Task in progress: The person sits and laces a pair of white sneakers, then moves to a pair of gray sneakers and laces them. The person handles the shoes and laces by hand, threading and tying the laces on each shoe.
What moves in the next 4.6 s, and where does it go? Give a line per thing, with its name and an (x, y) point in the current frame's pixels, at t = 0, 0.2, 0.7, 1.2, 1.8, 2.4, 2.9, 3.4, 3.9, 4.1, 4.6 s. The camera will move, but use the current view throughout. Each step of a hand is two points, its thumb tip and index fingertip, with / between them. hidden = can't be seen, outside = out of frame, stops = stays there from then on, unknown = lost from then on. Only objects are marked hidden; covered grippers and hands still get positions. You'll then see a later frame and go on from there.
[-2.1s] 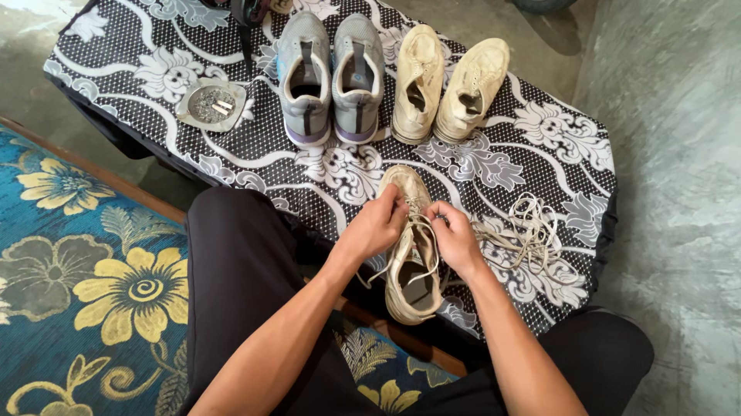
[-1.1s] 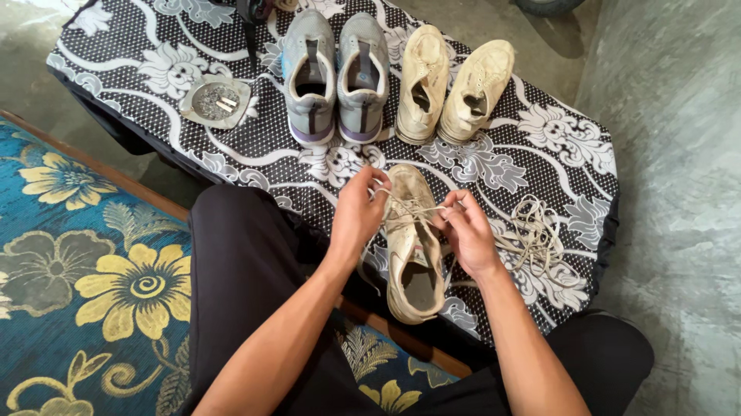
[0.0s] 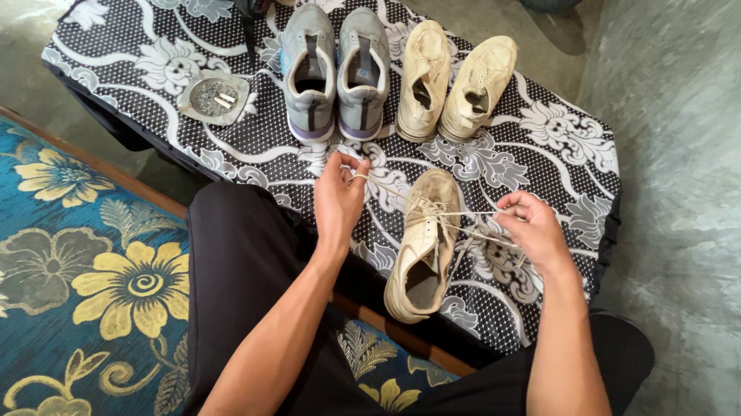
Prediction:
off-white shoelace: (433, 213) (435, 213) (434, 210) (435, 210) (435, 217) (441, 208) (443, 216) (443, 218) (439, 216) (441, 219) (443, 227)
left hand: (368, 162)/(356, 172) (367, 160)/(357, 171) (368, 162)/(358, 169) (414, 199)/(418, 192) (421, 221)/(418, 207) (420, 218)/(420, 211) (421, 221)/(416, 212) (413, 212)/(413, 204) (414, 207)/(416, 196) (415, 205)/(412, 195) (426, 204)/(417, 195)
right hand: (496, 218)/(496, 209) (502, 222)/(501, 211) (534, 204)/(547, 216) (465, 204)/(467, 198) (436, 227)/(434, 229) (453, 215)/(442, 209) (433, 222)/(440, 211) (433, 221)/(438, 214) (444, 217)/(442, 221) (450, 221)/(439, 220) (446, 215)/(447, 219)

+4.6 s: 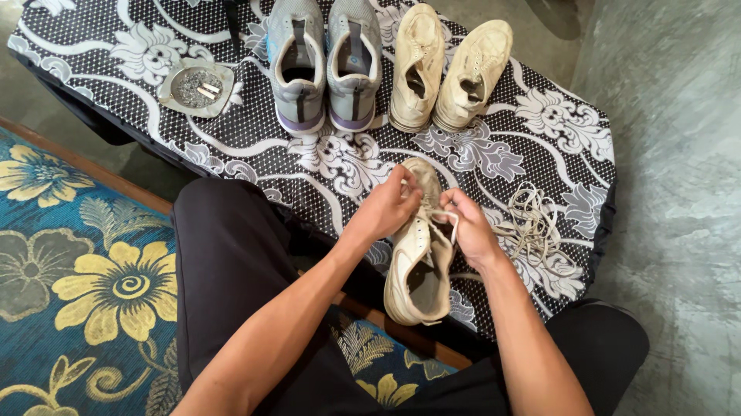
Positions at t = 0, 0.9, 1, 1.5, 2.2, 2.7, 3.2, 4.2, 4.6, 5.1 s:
dirty cream sneaker: (420, 243) (416, 239) (417, 241) (421, 241) (419, 238) (413, 234) (409, 226) (413, 233) (414, 232) (413, 239)
off-white shoelace: (438, 217) (420, 203) (420, 203) (426, 201) (428, 202) (422, 194) (415, 194) (409, 208) (441, 160) (476, 132)
left hand: (419, 194)/(410, 185) (388, 184)/(390, 166) (393, 183)/(393, 170) (394, 176)/(388, 174) (390, 152)/(383, 172) (330, 129)/(346, 147) (297, 114)/(292, 123) (393, 214)/(409, 177) (392, 204)/(402, 174) (434, 196)/(430, 198)
right hand: (440, 204)/(441, 209) (436, 208)/(439, 203) (437, 204)/(440, 200) (447, 203)/(451, 193) (462, 190)/(460, 212) (494, 183)/(504, 202) (500, 204)/(513, 217) (413, 188)/(415, 183) (511, 118)/(505, 120) (555, 121)/(540, 123)

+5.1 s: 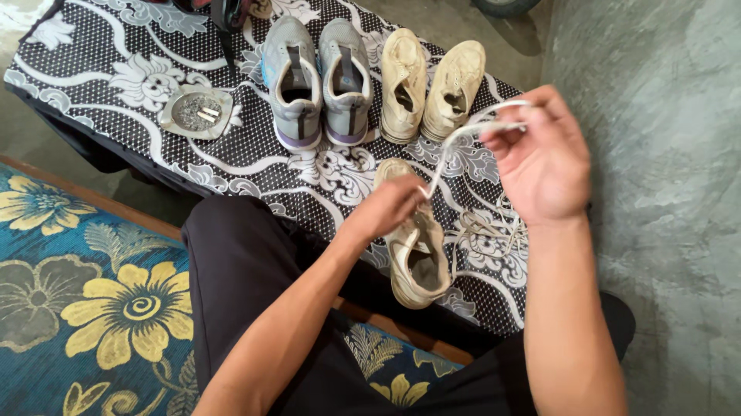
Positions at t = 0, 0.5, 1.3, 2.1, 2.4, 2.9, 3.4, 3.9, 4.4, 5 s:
dirty cream sneaker: (413, 237) (418, 240) (413, 233) (437, 234) (517, 162) (493, 146) (502, 142) stops
off-white shoelace: (465, 134) (443, 196) (512, 210) hidden hidden hidden hidden hidden hidden hidden
white flat shoelace: (456, 252) (456, 252) (456, 252) (456, 252) (456, 252) (456, 252) (456, 252) (456, 252) (456, 248) (422, 189)
left hand: (430, 194)/(426, 198) (434, 202)/(444, 199) (401, 213)/(404, 198) (390, 205)/(390, 192) (384, 192)/(385, 176) (382, 191)/(383, 175) (384, 196)/(382, 178) (381, 194)/(381, 177) (384, 201)/(385, 185) (419, 205)/(424, 180)
right hand: (532, 118)/(521, 120) (425, 204)/(422, 197) (517, 226)/(545, 195) (474, 226)/(463, 202) (550, 171)/(543, 151) (519, 155)/(521, 146) (444, 132)/(457, 113) (435, 163)/(443, 145) (472, 242)/(462, 233) (421, 189)/(424, 181)

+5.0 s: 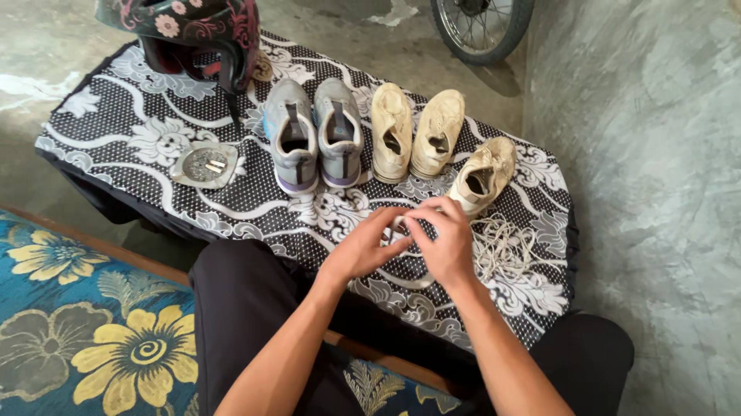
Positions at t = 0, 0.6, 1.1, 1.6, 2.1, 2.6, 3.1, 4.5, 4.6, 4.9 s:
white flat shoelace: (401, 223) (323, 178) (344, 192) (369, 218) (419, 242) (400, 201) (470, 199) (428, 215) (429, 217) (416, 254)
gray sneaker with purple heel: (338, 133) (343, 122) (381, 193) (438, 239) (429, 220) (429, 220) (429, 220) (417, 228) (418, 228) (409, 271)
left hand: (406, 238)/(409, 214) (326, 177)/(340, 184) (343, 190)/(356, 193) (367, 211)/(380, 222) (412, 240)/(415, 232) (382, 162)/(415, 198) (321, 99)/(339, 114) (408, 235)/(396, 209) (403, 239)/(394, 212) (390, 274)/(372, 270)
right hand: (407, 223)/(410, 216) (340, 170)/(355, 140) (414, 237)/(426, 224) (444, 272)/(456, 255) (401, 281)/(410, 240) (410, 253)/(406, 224) (515, 194)/(515, 210) (428, 234)/(435, 212) (430, 238)/(435, 214) (424, 268)/(423, 259)

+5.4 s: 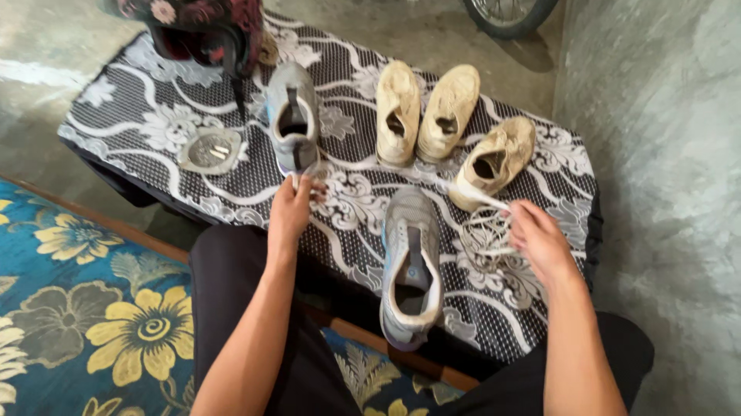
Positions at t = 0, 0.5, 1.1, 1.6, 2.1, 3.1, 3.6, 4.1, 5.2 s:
white flat shoelace: (434, 183) (427, 200) (435, 215) (396, 196) (415, 215) (417, 200) (422, 204) (418, 205) (403, 201)
left hand: (309, 176)/(319, 182) (391, 229)/(392, 212) (430, 230)/(434, 230) (329, 177)/(340, 180) (419, 234)/(425, 227) (396, 206)/(389, 196) (431, 238)/(431, 222) (426, 229)/(428, 223) (421, 243)/(419, 232)
right hand: (515, 208)/(503, 216) (441, 216)/(430, 226) (450, 211)/(426, 209) (502, 207)/(500, 229) (420, 245)/(413, 233) (478, 213)/(468, 219) (456, 217)/(443, 220) (430, 243)/(425, 235) (431, 232)/(431, 232)

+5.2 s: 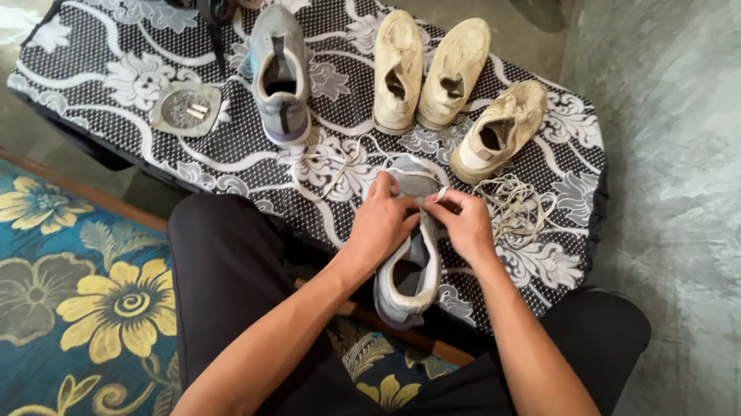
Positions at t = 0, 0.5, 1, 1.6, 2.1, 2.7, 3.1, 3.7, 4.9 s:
white flat shoelace: (399, 171) (404, 170) (414, 169) (449, 230) (434, 212) (414, 216) (415, 194) (418, 200) (449, 228)
gray sneaker with purple heel: (409, 245) (413, 243) (413, 242) (405, 212) (415, 250) (412, 241) (410, 240) (413, 244) (415, 247)
left hand: (418, 218)/(417, 207) (420, 216)/(415, 204) (419, 210)/(415, 201) (463, 297)/(459, 296) (443, 240)/(439, 238) (411, 196)/(409, 186) (425, 250)/(409, 224) (417, 271)/(423, 239) (362, 178)/(354, 151)
right hand: (429, 207)/(429, 206) (430, 201)/(427, 202) (426, 199)/(424, 201) (413, 226)/(429, 186) (421, 227)/(420, 196) (426, 254)/(421, 252) (426, 254)/(423, 234) (431, 246)/(431, 223) (452, 210)/(445, 236)

